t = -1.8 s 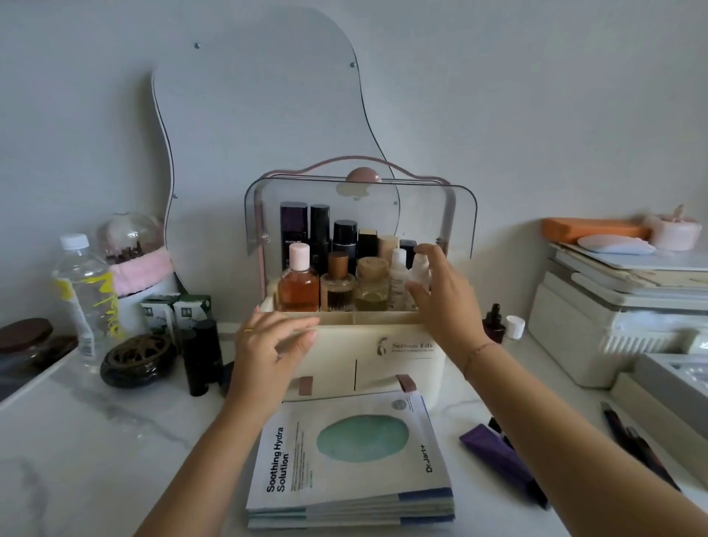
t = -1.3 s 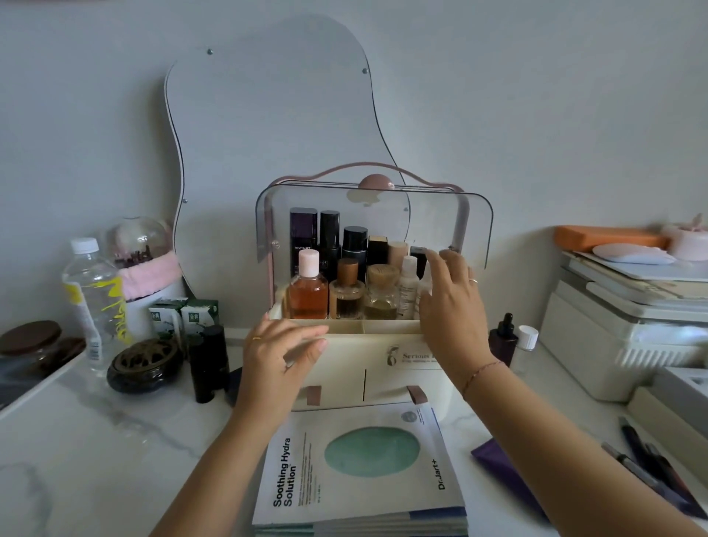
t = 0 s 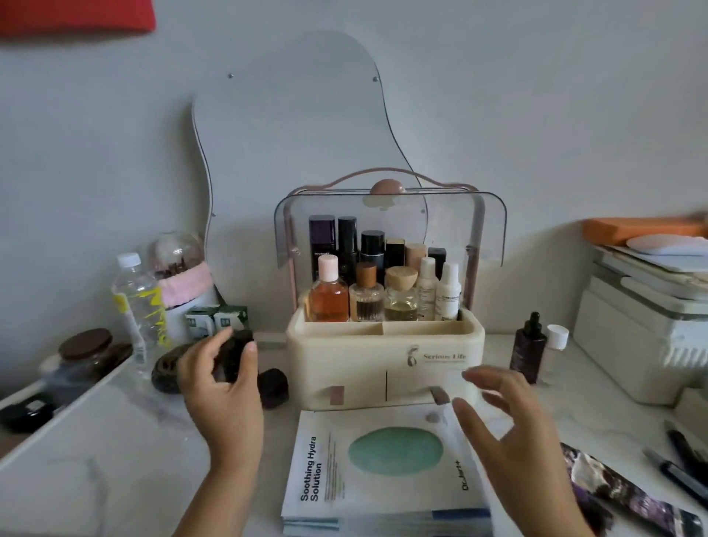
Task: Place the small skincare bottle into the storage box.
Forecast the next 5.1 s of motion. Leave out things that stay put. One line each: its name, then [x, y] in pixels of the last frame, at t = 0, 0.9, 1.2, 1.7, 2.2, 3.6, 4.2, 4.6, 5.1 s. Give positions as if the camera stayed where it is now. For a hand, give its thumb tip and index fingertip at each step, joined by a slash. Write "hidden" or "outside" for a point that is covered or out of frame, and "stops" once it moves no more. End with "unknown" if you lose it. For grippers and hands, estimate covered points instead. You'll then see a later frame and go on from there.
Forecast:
pair of slim black bottles: [232, 354] [206, 349] [246, 322] [317, 295] [317, 305] [323, 307] stops
small dark navy jar: [272, 387] [272, 387] [272, 387] [272, 387] [272, 387] [359, 337] [369, 312] [367, 320] [365, 326]
left hand: [250, 343]/[231, 328] [234, 345]/[225, 347] [281, 332]/[275, 318] [341, 292]/[334, 275] [341, 310]/[332, 277] [377, 362]/[348, 299] [320, 329]/[298, 306] [315, 334]/[306, 313] [315, 336]/[306, 314]
right hand: [451, 405]/[455, 379] [345, 469]/[333, 432] [329, 385]/[324, 334] [329, 316]/[329, 295] [330, 327]/[335, 321] [335, 376]/[345, 324] [365, 317]/[363, 286] [364, 329]/[362, 306] [391, 323]/[379, 320]

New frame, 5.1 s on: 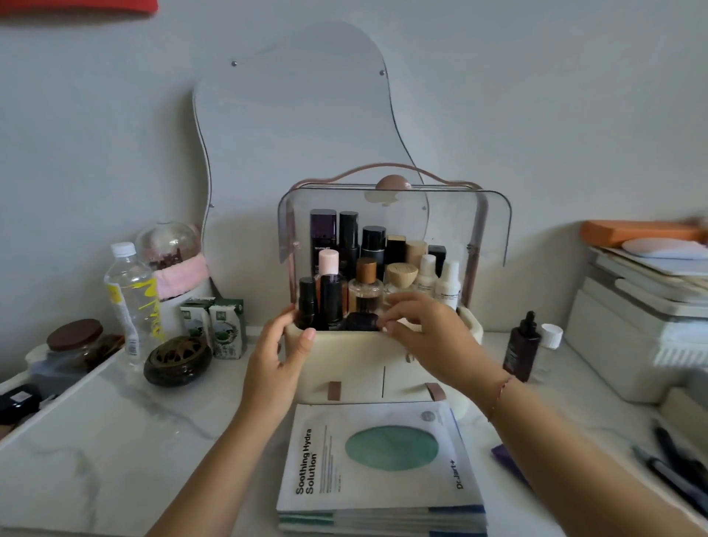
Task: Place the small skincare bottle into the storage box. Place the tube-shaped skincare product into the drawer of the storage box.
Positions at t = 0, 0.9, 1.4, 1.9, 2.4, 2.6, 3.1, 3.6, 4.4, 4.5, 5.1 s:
clear bottle with white cap: [545, 351] [544, 351] [468, 288] [409, 300] stops
dark purple dropper bottle: [522, 349] [522, 349] [522, 349] [522, 349] [520, 349] [521, 344] [465, 298] [449, 300] [466, 336] stops
left hand: [310, 331]/[301, 309] [308, 331]/[297, 314] [310, 333]/[300, 311] [305, 338]/[301, 313] [305, 334]/[297, 312] [307, 333]/[298, 312] [305, 334]/[297, 311] [306, 334]/[298, 313] [312, 405]/[295, 383] [314, 402]/[310, 408] [330, 405]/[332, 419]
right hand: [388, 319]/[375, 316] [535, 364]/[538, 359] [446, 306]/[451, 289] [398, 318]/[412, 312] [503, 339]/[525, 335] [508, 339]/[521, 340] [441, 307]/[455, 282] [431, 306]/[446, 284] [423, 450]/[428, 412] [409, 454]/[415, 411] [349, 498]/[335, 444]

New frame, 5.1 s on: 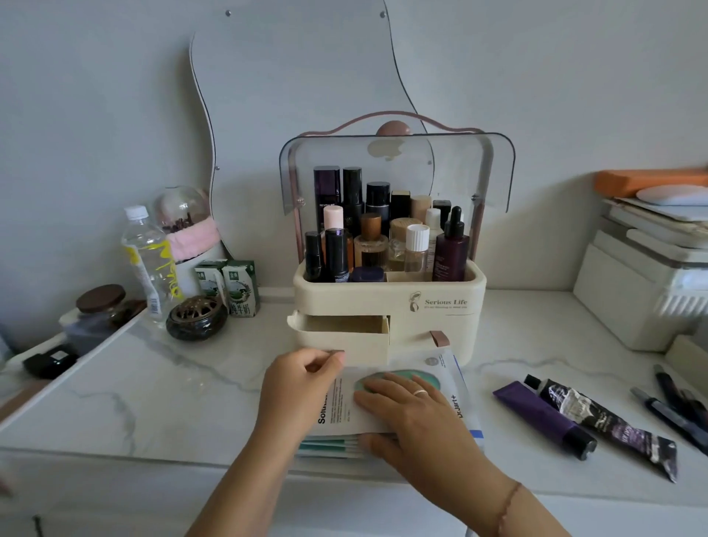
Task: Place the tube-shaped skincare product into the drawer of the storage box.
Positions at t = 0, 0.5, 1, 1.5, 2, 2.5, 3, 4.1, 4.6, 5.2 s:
purple tube with black cap: [544, 420] [544, 420] [544, 420] [544, 420] [573, 422] [443, 333] [316, 367] [316, 367] [316, 367] hidden
crumpled dark patterned tube: [603, 423] [603, 423] [603, 423] [603, 423] [655, 435] [606, 412] [551, 388] [351, 360] [343, 362] hidden
small cream drawer with pink tab: [338, 338] [336, 352] [332, 364] [284, 362] [284, 362] [284, 362] [284, 362] [339, 381] [337, 380] [344, 337]
left hand: [340, 349]/[342, 362] [330, 385]/[332, 408] [327, 427]/[329, 438] [469, 474]/[451, 449] [572, 428]/[575, 397] [451, 354]/[458, 305] [326, 358]/[350, 339] [314, 416]/[287, 333] [315, 411]/[291, 345] [329, 333]/[310, 315]
right hand: [358, 428]/[346, 384] [384, 440]/[393, 412] [409, 440]/[420, 397] [534, 437]/[549, 409] [631, 467]/[627, 432] [605, 423]/[609, 418] [565, 390]/[571, 379] [354, 387]/[344, 355] [353, 425]/[361, 344] [388, 336]/[390, 345]

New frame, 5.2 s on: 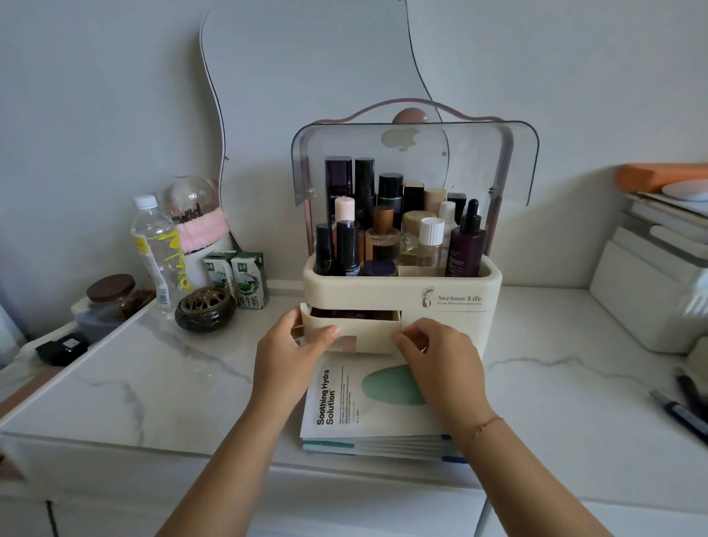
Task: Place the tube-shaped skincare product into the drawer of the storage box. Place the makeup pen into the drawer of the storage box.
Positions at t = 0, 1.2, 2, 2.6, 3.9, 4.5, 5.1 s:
bunch of dark makeup pens: [684, 406] [684, 406] [684, 406] [700, 412] [440, 351] [444, 337] hidden
small cream drawer with pink tab: [447, 323] [447, 323] [465, 357] [479, 375] [466, 381] [458, 351] [443, 327]
left hand: [338, 328]/[319, 309] [452, 351]/[439, 328] [396, 338]/[394, 323] [676, 417]/[664, 407] [445, 394]/[415, 331] [417, 362]/[401, 325] [347, 330]/[337, 327]
right hand: [398, 332]/[400, 341] [472, 360]/[482, 342] [473, 406]/[467, 398] [686, 415]/outside [437, 352]/[440, 345] [487, 370]/[515, 302] [476, 337]/[508, 315]

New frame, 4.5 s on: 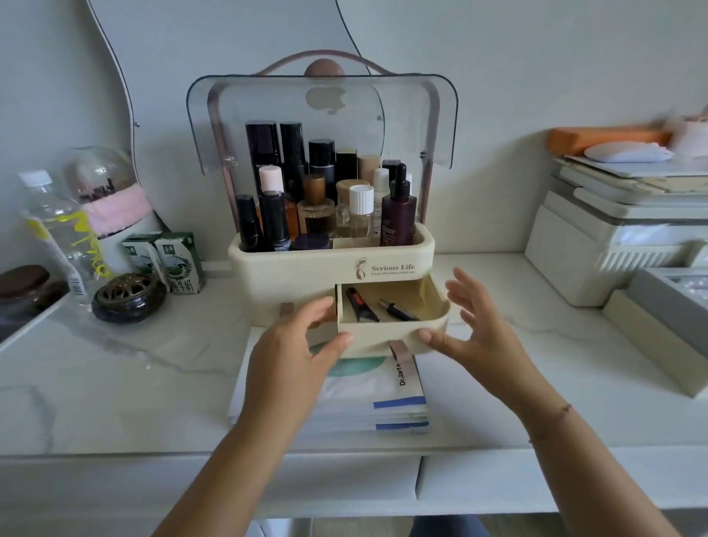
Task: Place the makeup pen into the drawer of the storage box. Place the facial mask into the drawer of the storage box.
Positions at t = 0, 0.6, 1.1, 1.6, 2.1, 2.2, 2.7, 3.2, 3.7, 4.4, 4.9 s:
small cream drawer with pink tab: [392, 321] [379, 299] stops
wide cream drawer with pink tab: hidden hidden hidden [333, 330] [333, 330] [333, 330] [346, 329] [335, 366] stops
stack of white and green facial mask packets: [341, 376] [341, 376] [326, 366] [166, 382] [123, 357] [112, 361] [112, 361] [112, 361] [112, 361] [124, 356] [122, 351]
stack of white and blue facial mask packets: [354, 426] [354, 426] [318, 425] [145, 444] [121, 407] [107, 397] stops
left hand: [350, 336]/[335, 300] [277, 309]/[268, 307] [271, 351]/[263, 334] [96, 379]/[103, 366] [53, 377]/[40, 357] [48, 363]/[11, 336] [281, 319]/[261, 273] [283, 378]/[285, 359] [256, 401]/[263, 397] [40, 366]/[28, 369] [24, 372]/[18, 366]
right hand: [417, 338]/[448, 268] [411, 306]/[444, 283] [388, 362]/[387, 342] [246, 377]/[253, 330] [203, 346]/[217, 325] [247, 343]/[255, 326] [340, 331]/[331, 343] [385, 380]/[388, 381] [404, 390]/[406, 383] [151, 312]/[188, 312] [157, 306]/[172, 299]

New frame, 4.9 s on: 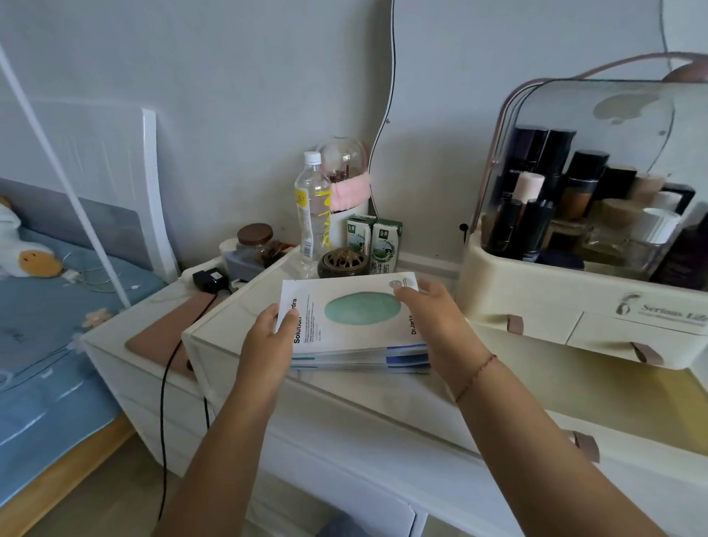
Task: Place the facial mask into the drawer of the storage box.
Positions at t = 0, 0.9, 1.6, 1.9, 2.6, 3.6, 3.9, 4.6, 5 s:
stack of white and green facial mask packets: [352, 313] [348, 281] [359, 285] [487, 285] [573, 394] [573, 372] stops
stack of white and blue facial mask packets: [354, 363] [354, 363] [354, 363] [354, 363] [354, 363] [354, 363] [354, 363] [346, 328] [318, 362]
left hand: [290, 308]/[279, 301] [313, 290]/[291, 259] [311, 282]/[303, 260] [414, 252]/[413, 241] [500, 348]/[499, 337] [536, 375]/[516, 377] [545, 392]/[497, 394] [254, 332]/[245, 336] [277, 354]/[262, 348]
right hand: [395, 284]/[399, 280] [405, 268]/[400, 246] [423, 292]/[411, 268] [572, 291]/[562, 269] [680, 391]/[661, 398] [649, 414]/[623, 397] [643, 430]/[595, 428] [373, 316]/[407, 303] [338, 352]/[368, 303]

